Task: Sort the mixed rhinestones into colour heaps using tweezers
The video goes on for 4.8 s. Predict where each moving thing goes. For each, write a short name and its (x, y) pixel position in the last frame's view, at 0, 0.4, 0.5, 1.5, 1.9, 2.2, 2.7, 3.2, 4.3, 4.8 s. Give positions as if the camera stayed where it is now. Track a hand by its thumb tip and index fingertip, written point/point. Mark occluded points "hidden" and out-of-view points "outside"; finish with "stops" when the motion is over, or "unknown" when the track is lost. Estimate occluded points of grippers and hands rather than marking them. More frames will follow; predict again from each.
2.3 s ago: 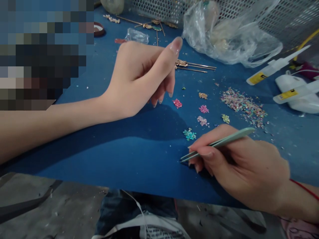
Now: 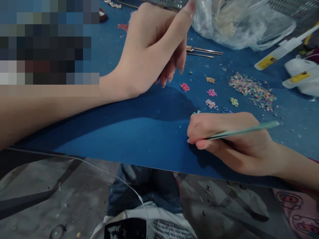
mint green tweezers: (234, 133) (235, 117) (237, 120) (235, 130) (239, 117) (238, 142) hidden hidden (224, 87) (220, 87)
right hand: (194, 143)/(201, 157) (198, 137)/(200, 146) (200, 139)/(199, 147) (199, 146)/(195, 154) (206, 140)/(198, 149) (199, 151)/(197, 159) unknown

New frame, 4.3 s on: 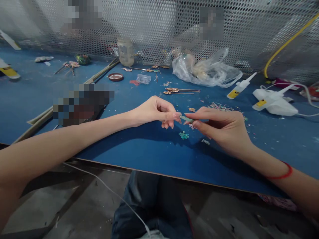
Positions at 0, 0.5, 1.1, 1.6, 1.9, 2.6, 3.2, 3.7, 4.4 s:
mint green tweezers: (187, 119) (188, 119) (191, 117) (191, 120) (198, 117) (253, 88) (248, 129) (249, 130) (253, 131)
left hand: (186, 118)/(175, 123) (187, 119)/(180, 123) (186, 120)/(179, 121) (189, 122)/(180, 123) (189, 120)/(181, 120) (172, 98)/(172, 99) (169, 92)/(164, 89) (139, 60)/(140, 79) (148, 83)/(145, 75)
right hand: (190, 123)/(184, 115) (190, 121)/(183, 118) (195, 121)/(186, 117) (195, 124)/(187, 125) (202, 118)/(191, 115) (247, 91)/(235, 100) (245, 146)/(237, 142) (243, 152)/(234, 149) (241, 152)/(234, 151)

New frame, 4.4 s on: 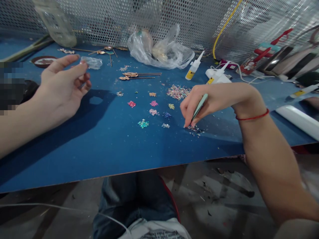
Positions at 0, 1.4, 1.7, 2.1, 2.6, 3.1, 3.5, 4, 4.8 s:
mint green tweezers: (198, 108) (150, 90) (137, 84) (136, 87) (140, 86) (141, 86) (147, 75) (157, 69) (159, 69)
left hand: (88, 68)/(79, 56) (98, 76)/(93, 71) (96, 74)/(91, 70) (96, 77)/(94, 70) (117, 97)/(127, 101) (117, 97)/(129, 105) (111, 96)/(132, 103) (103, 99)/(133, 104) (100, 99)/(134, 104)
right hand: (191, 130)/(188, 130) (137, 108)/(143, 108) (124, 100)/(131, 101) (124, 103)/(131, 103) (125, 100)/(129, 102) (128, 100)/(131, 101) (131, 84)/(136, 86) (140, 77)/(144, 82) (143, 76)/(146, 81)

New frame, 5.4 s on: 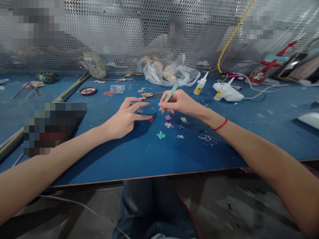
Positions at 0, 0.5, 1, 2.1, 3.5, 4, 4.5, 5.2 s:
mint green tweezers: (168, 97) (162, 110) stops
right hand: (156, 106)/(161, 109) (154, 118)/(156, 119) (153, 117)/(155, 118) stops

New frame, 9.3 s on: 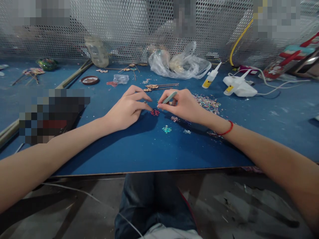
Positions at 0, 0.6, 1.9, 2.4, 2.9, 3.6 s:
mint green tweezers: (167, 100) (166, 102) (168, 99) (183, 78) (201, 71) (218, 80)
left hand: (140, 105)/(153, 112) (141, 105)/(153, 113) (137, 107)/(153, 116) (134, 108)/(156, 114) (134, 110)/(160, 105) (132, 109)/(156, 108)
right hand: (157, 106)/(160, 108) (157, 108)/(157, 109) (157, 105)/(157, 106) (174, 82)/(174, 87) (194, 74)/(191, 80) (213, 80)/(210, 83)

